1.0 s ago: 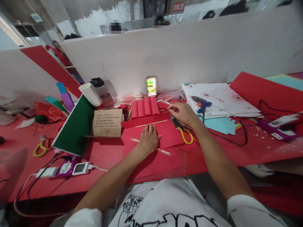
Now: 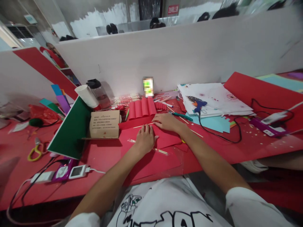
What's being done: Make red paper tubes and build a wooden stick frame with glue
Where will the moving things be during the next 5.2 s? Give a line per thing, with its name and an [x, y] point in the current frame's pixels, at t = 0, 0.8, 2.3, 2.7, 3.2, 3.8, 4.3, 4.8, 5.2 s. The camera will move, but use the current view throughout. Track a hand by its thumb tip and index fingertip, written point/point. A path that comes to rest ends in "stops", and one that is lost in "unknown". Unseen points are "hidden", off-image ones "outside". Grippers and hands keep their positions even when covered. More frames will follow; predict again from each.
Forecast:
pale pink pen: hidden hidden hidden [161, 112] [160, 126] [160, 129] [166, 115] [157, 120] [156, 120]
right hand: [155, 121]/[153, 122] [166, 101]/[165, 101] [163, 103]/[161, 100] [158, 103]/[151, 104] [153, 125]/[152, 126] [155, 127]/[153, 129] [157, 114]/[153, 118] [152, 122]/[152, 124] [152, 122]/[151, 124]

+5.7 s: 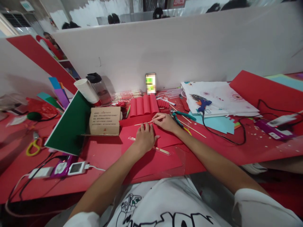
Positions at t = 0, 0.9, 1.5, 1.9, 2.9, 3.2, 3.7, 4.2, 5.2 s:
pale pink pen: [158, 118] [158, 119] [165, 113] [159, 118] [159, 118] [158, 118] [158, 117] [158, 118] [188, 95]
right hand: [154, 120]/[153, 122] [154, 121]/[153, 122] [158, 114]/[157, 118] [154, 120]/[153, 122] [154, 120]/[153, 122] [155, 120]/[153, 122] [155, 120]/[153, 122] [154, 120]/[153, 122] [180, 95]/[176, 99]

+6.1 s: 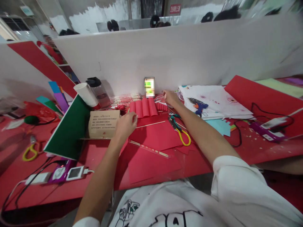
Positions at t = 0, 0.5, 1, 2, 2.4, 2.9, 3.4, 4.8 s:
pale pink pen: [173, 111] [163, 120] [169, 114] [166, 111] [168, 106] stops
left hand: [136, 117]/[137, 117] [151, 122]/[152, 122] [152, 119]/[150, 122] [146, 124]/[148, 121] [138, 123]/[141, 124] [126, 117]/[129, 118] [136, 124]/[137, 125] [140, 126]/[141, 126]
right hand: [165, 97]/[163, 96] [152, 123]/[155, 121] [162, 110]/[157, 114] [159, 111]/[157, 113] [172, 109]/[167, 107] [171, 111]/[168, 110] [172, 119]/[174, 113] [165, 108]/[164, 107]

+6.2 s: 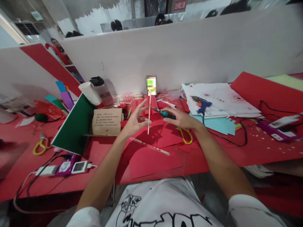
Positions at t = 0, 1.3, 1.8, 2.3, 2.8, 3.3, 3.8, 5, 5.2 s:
green-handled cutting pliers: [165, 113] [164, 118] [164, 118] [161, 119] [155, 122] [153, 122] [153, 120] [175, 113] [175, 114]
thin wooden stick: [150, 114] [152, 117] [151, 117] [149, 118] [144, 118] [143, 119] [141, 117] hidden hidden
left hand: [152, 121]/[146, 100] [153, 128]/[156, 108] [153, 128]/[155, 108] [152, 124]/[155, 109] [149, 122]/[153, 111] [147, 123]/[152, 112] [146, 120]/[150, 109] [143, 119]/[146, 118] [144, 121]/[146, 122]
right hand: [163, 120]/[158, 113] [162, 124]/[156, 116] [162, 124]/[156, 117] [157, 125]/[154, 119] [152, 124]/[152, 122] [150, 123]/[152, 123] [151, 122]/[153, 121] [173, 114]/[177, 108] [172, 114]/[176, 108]

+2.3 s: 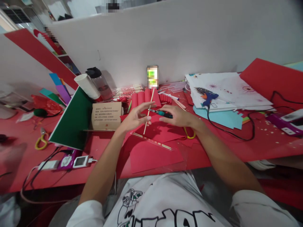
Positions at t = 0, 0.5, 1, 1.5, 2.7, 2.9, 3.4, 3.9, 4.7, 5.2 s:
green-handled cutting pliers: [163, 113] [155, 117] [153, 117] [153, 114] [178, 106] [178, 107] [182, 109] [190, 106] stops
thin wooden stick: [149, 112] [144, 112] [143, 113] [141, 111] hidden hidden [144, 116] [143, 117] [144, 115] [150, 118]
long wooden stick: hidden [193, 122] [193, 122] [193, 122] hidden hidden hidden [195, 128] [185, 109] [157, 107]
left hand: [153, 118]/[156, 102] [149, 116]/[154, 105] [148, 117]/[153, 106] [147, 114]/[151, 102] [143, 113]/[147, 112] [144, 115]/[147, 116] [147, 114]/[147, 117] [148, 112]/[149, 107] [147, 107]/[145, 106] [152, 111]/[151, 110]
right hand: [159, 119]/[155, 113] [153, 118]/[153, 116] [151, 117]/[153, 117] [152, 116]/[154, 115] [175, 108]/[179, 101] [174, 108]/[178, 101] [179, 116]/[184, 113] [185, 122]/[183, 115] [183, 104]/[179, 107] [155, 111]/[153, 109]

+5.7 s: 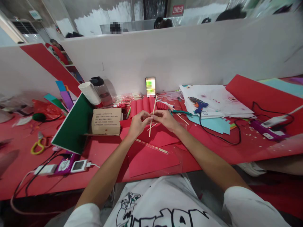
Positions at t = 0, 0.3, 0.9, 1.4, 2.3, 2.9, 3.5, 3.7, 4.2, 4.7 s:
green-handled cutting pliers: [180, 112] [180, 112] [180, 112] [180, 112] [180, 112] [180, 112] [172, 113] [172, 112] [171, 108] [179, 106]
thin wooden stick: [151, 126] [150, 123] [154, 117] [157, 115] [153, 118] [150, 116] [146, 118] [145, 117] stops
long wooden stick: [153, 115] [158, 109] [163, 104] [163, 104] [157, 107] [153, 107] [148, 110] [148, 109] stops
left hand: [152, 118]/[150, 118] [153, 120]/[152, 118] [152, 120]/[153, 119] [152, 124]/[156, 120] [155, 123]/[153, 122] [154, 122]/[151, 123] [151, 119]/[147, 121] [150, 119]/[147, 121] stops
right hand: [150, 117]/[150, 117] [155, 110]/[155, 111] [159, 106]/[160, 107] [159, 107]/[159, 107] [153, 112]/[154, 112] [155, 111]/[153, 109] [172, 117]/[175, 110] [173, 115]/[174, 110] [168, 110]/[166, 108] [177, 108]/[181, 105]

